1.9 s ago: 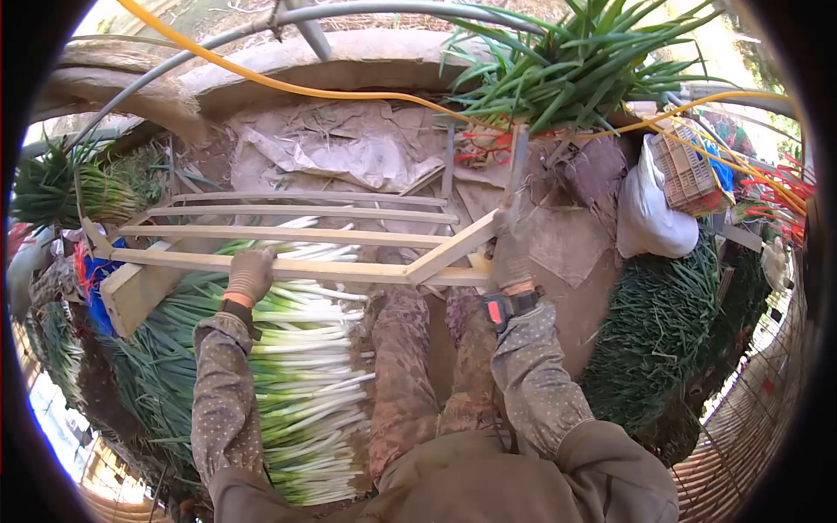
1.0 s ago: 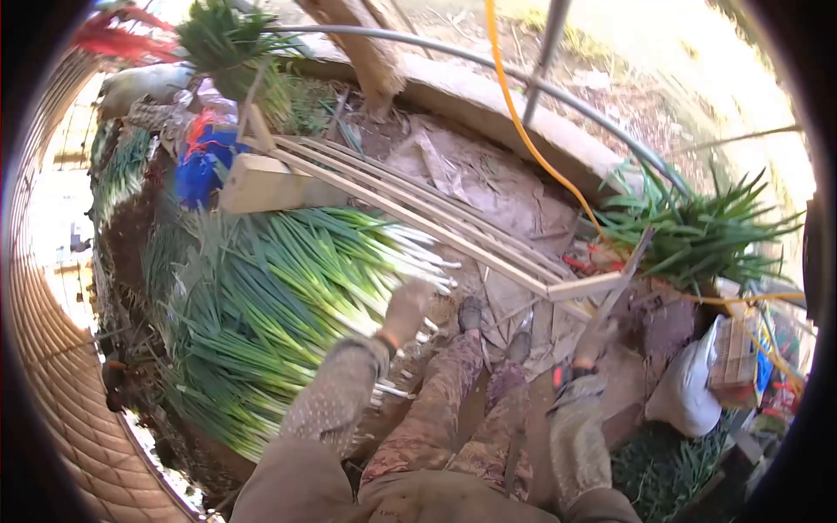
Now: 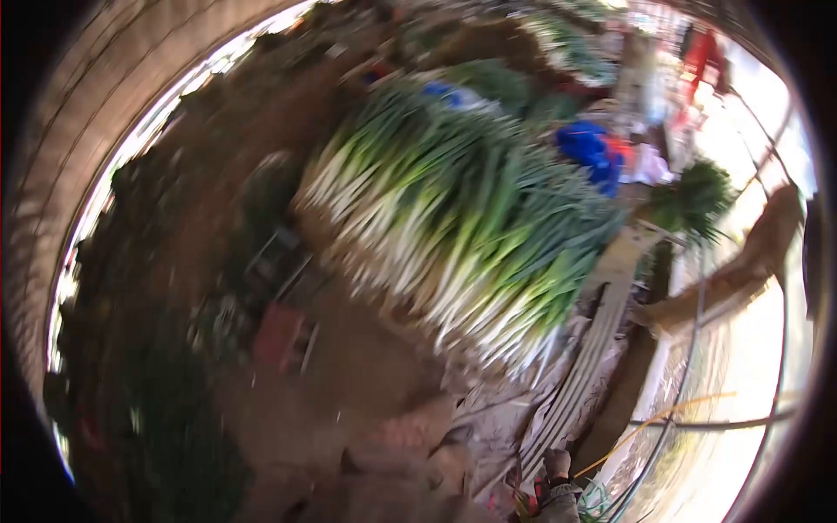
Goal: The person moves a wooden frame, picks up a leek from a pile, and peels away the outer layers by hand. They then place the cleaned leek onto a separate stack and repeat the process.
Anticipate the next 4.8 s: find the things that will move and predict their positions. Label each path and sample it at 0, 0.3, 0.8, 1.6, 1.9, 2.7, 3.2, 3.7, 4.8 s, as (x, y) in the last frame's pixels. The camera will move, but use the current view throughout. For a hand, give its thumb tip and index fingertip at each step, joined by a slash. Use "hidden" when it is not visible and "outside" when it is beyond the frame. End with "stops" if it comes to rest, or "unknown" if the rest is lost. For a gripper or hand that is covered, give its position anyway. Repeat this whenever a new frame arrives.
left hand: (331, 470)/(330, 465) (330, 493)/(330, 490) (284, 437)/(285, 435) (271, 483)/(277, 488) (247, 449)/(254, 452) (165, 393)/(169, 398) (166, 391)/(168, 392) (143, 359)/(145, 360) (134, 359)/(133, 361)
right hand: (546, 451)/(545, 455) (489, 486)/(487, 482) (405, 452)/(407, 452) (311, 381)/(315, 381) (262, 329)/(266, 330) (208, 350)/(213, 351) (198, 315)/(200, 315) (156, 291)/(159, 295) (149, 279)/(151, 281)

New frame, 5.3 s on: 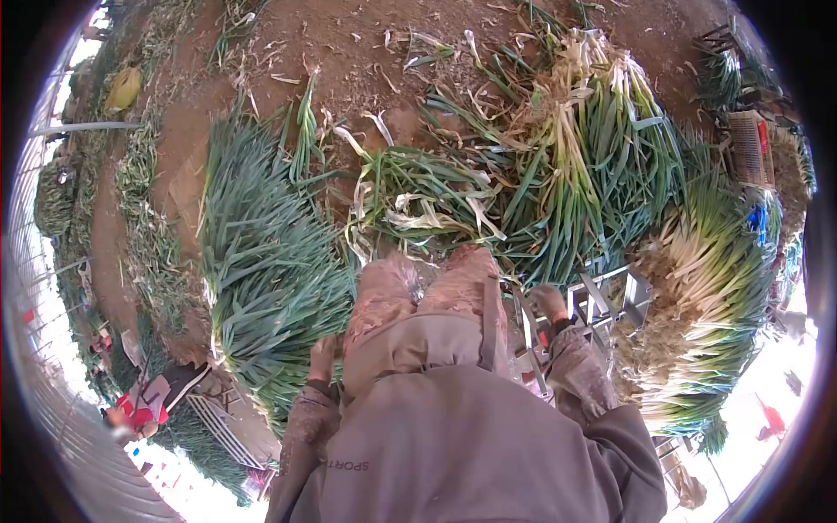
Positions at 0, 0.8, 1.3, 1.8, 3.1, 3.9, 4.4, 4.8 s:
leek: (306, 128) (306, 128) (306, 128) (306, 128) (305, 120) (314, 109) (330, 111) (278, 83)
left hand: (335, 337)/(337, 333) (232, 236)/(237, 244) (248, 182)/(255, 186) (253, 142)/(259, 149) (298, 112)/(297, 114) (301, 103)/(301, 106) (321, 105)/(313, 108) (272, 69)/(269, 75)
right hand: (533, 289)/(530, 288) (426, 178)/(426, 184) (382, 123)/(381, 122) (425, 8)/(425, 9) (382, 43)/(384, 46) (368, 38)/(371, 43) (383, 51)/(383, 56) (353, 25)/(355, 29)

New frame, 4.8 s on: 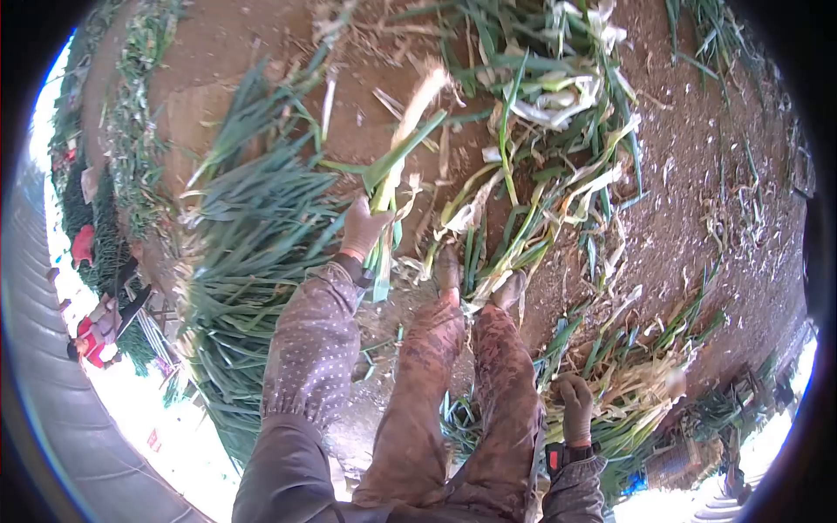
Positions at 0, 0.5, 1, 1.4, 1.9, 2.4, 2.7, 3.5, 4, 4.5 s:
leek: (388, 180) (503, 230) (666, 494) hidden hidden hidden hidden hidden hidden hidden
left hand: (395, 210)/(381, 196) (521, 354)/(538, 282) outside/(598, 504) unknown
right hand: (565, 384)/(560, 383) (549, 498)/(549, 464) outside/(679, 516) unknown

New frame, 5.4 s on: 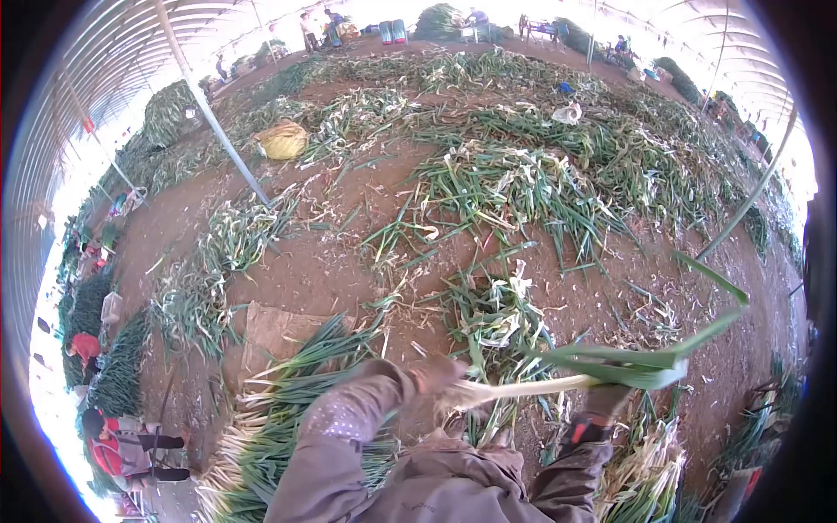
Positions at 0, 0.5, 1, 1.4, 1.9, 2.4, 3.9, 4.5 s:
leek: (588, 379) (615, 360) (594, 364) (609, 360) (562, 369) (551, 386) (558, 395) (622, 394)
left hand: (464, 377)/(459, 373) (502, 345)/(499, 309) (516, 405)/(517, 395) (512, 400)/(520, 385) (540, 385)/(539, 374) (516, 397)/(515, 392) (478, 373)/(483, 386) (372, 348)/(371, 348)
right hand: (632, 370)/(619, 358) (657, 360)/(650, 352) (618, 360)/(605, 352) (611, 364)/(598, 354) (548, 383)/(554, 379) (536, 385)/(534, 387) (546, 395)/(548, 386) (625, 398)/(632, 394)

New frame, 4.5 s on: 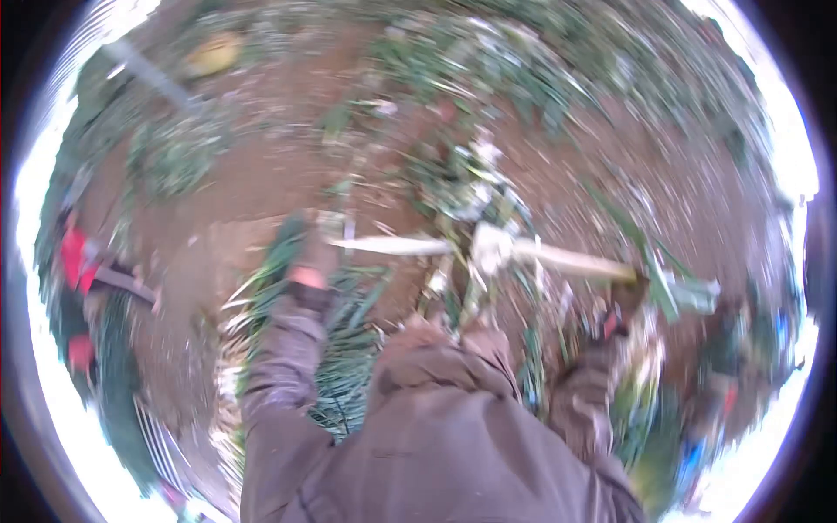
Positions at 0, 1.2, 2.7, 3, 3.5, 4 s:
leek: (615, 271) (612, 265) (683, 320) (646, 289) (625, 304) (543, 267)
left hand: (328, 232)/(327, 233) (527, 300)/(521, 270) (414, 216)/(416, 198) (544, 239)/(562, 186) (533, 332)/(531, 313) (414, 278)/(417, 261)
right hand: (619, 276)/(626, 272) (616, 247)/(608, 251) (694, 297)/(680, 301) (657, 274)/(644, 280) (636, 291)/(630, 284) (666, 368)/(670, 367)

